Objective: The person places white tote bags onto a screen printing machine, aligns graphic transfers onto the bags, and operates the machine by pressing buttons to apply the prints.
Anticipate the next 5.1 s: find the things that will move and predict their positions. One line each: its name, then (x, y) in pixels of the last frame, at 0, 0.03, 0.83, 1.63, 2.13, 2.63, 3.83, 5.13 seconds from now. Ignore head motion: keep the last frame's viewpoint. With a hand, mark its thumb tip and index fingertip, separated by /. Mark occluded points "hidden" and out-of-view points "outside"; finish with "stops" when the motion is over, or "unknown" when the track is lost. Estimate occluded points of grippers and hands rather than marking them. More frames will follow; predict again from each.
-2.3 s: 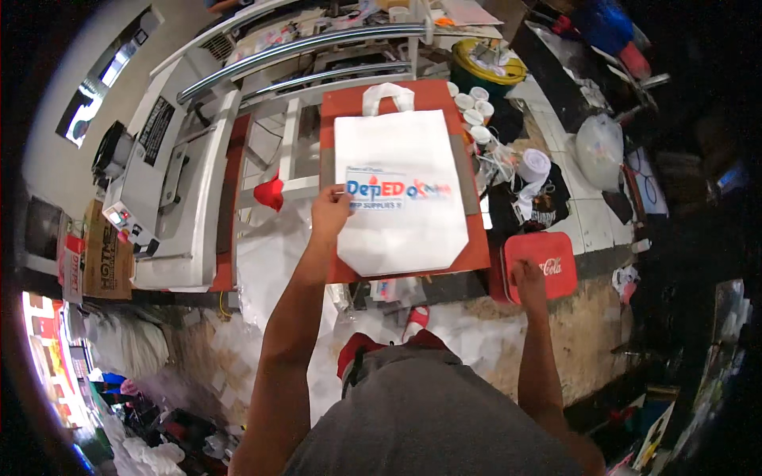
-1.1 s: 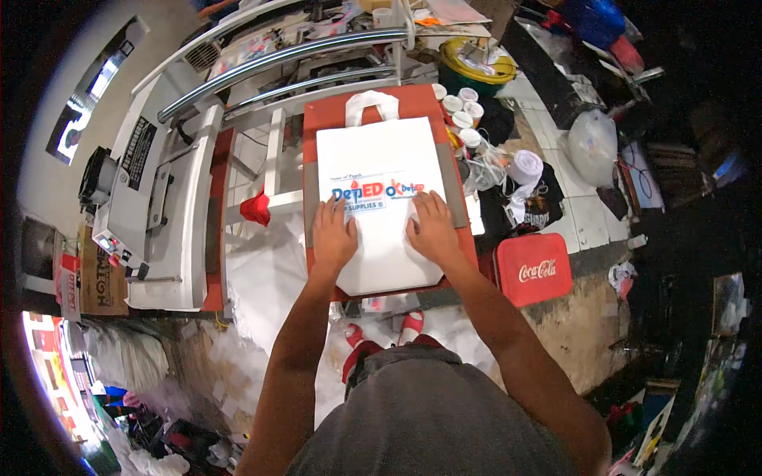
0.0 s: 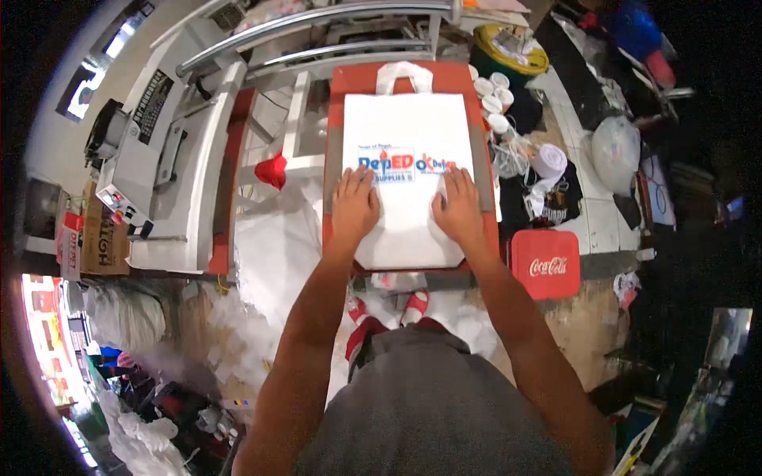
white sliding heat press head: (167, 161) (167, 161) (167, 161) (167, 161) (169, 155) (226, 146) (408, 132) (429, 143)
left hand: (373, 189)/(372, 171) (372, 187)/(371, 169) (373, 189)/(370, 169) (282, 194)/(276, 184) (158, 223)/(153, 219) (216, 212)/(211, 213) (204, 269)/(200, 260) (216, 198)/(213, 195)
right hand: (442, 194)/(450, 171) (441, 192)/(449, 170) (442, 191)/(451, 168) (473, 184)/(484, 162) (479, 203)/(493, 183) (474, 201)/(483, 186) (399, 208)/(416, 209) (237, 202)/(264, 184)

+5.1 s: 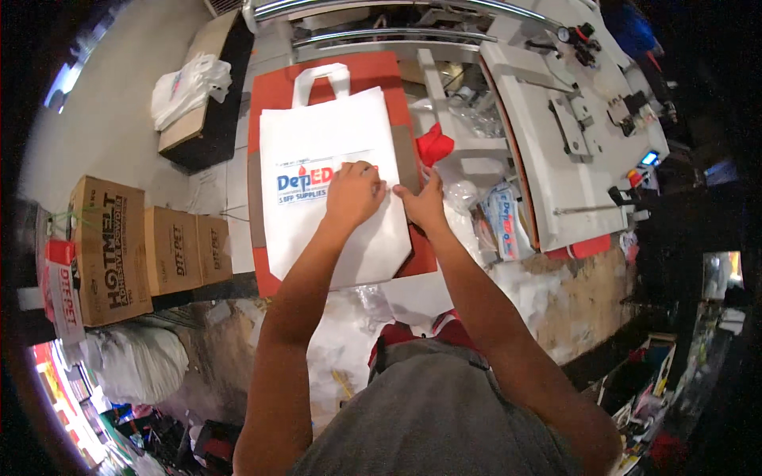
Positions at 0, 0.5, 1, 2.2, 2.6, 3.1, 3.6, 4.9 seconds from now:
DepEd logo transfer film: (324, 181) (199, 223) hidden hidden hidden hidden hidden hidden
blank white tote bag: (423, 289) (423, 289) (423, 289) (423, 289) (431, 265) (434, 307) (456, 380) (341, 189)
left hand: (381, 181)/(374, 176) (182, 251)/(186, 257) (371, 347)/(367, 350) (451, 329)/(449, 319) (389, 355)/(385, 353) (394, 330)/(386, 321) (406, 374)/(408, 362) (284, 231)/(271, 208)
right hand: (397, 186)/(429, 166) (406, 187)/(436, 168) (436, 251)/(444, 242) (498, 313)/(501, 311) (459, 282)/(464, 287) (473, 348)/(466, 341) (500, 354)/(502, 332) (403, 206)/(403, 187)

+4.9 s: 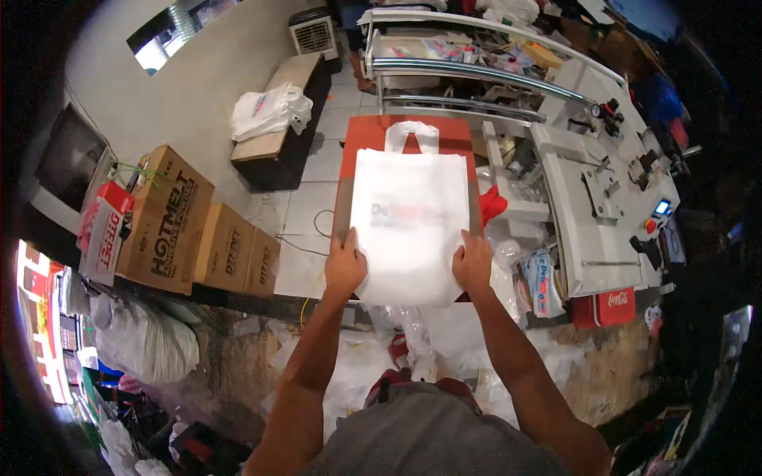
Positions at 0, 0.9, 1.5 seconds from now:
blank white tote bag: (411, 226) (410, 225) (384, 227)
left hand: (358, 249)/(351, 227) (353, 255)/(346, 242) (307, 320)/(298, 316)
right hand: (462, 246)/(464, 230) (461, 244)/(473, 233) (508, 296)/(507, 293)

